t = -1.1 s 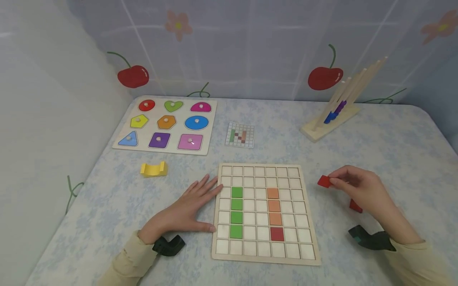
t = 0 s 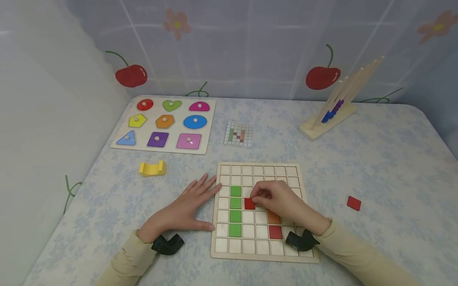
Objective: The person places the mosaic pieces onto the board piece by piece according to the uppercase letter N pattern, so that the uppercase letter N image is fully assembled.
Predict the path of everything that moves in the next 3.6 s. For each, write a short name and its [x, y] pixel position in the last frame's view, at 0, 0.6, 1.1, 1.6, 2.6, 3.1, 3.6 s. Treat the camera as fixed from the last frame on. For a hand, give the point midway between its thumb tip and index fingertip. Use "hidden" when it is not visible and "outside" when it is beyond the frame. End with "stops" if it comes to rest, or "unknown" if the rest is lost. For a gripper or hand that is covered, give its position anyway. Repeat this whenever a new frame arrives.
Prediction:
red square tile: [354, 203] [354, 203] [354, 203] [354, 202] [268, 207] [260, 215] [259, 215]
right hand: [253, 200] [274, 196] [351, 193] [353, 204] [273, 204] [260, 210] [260, 211]

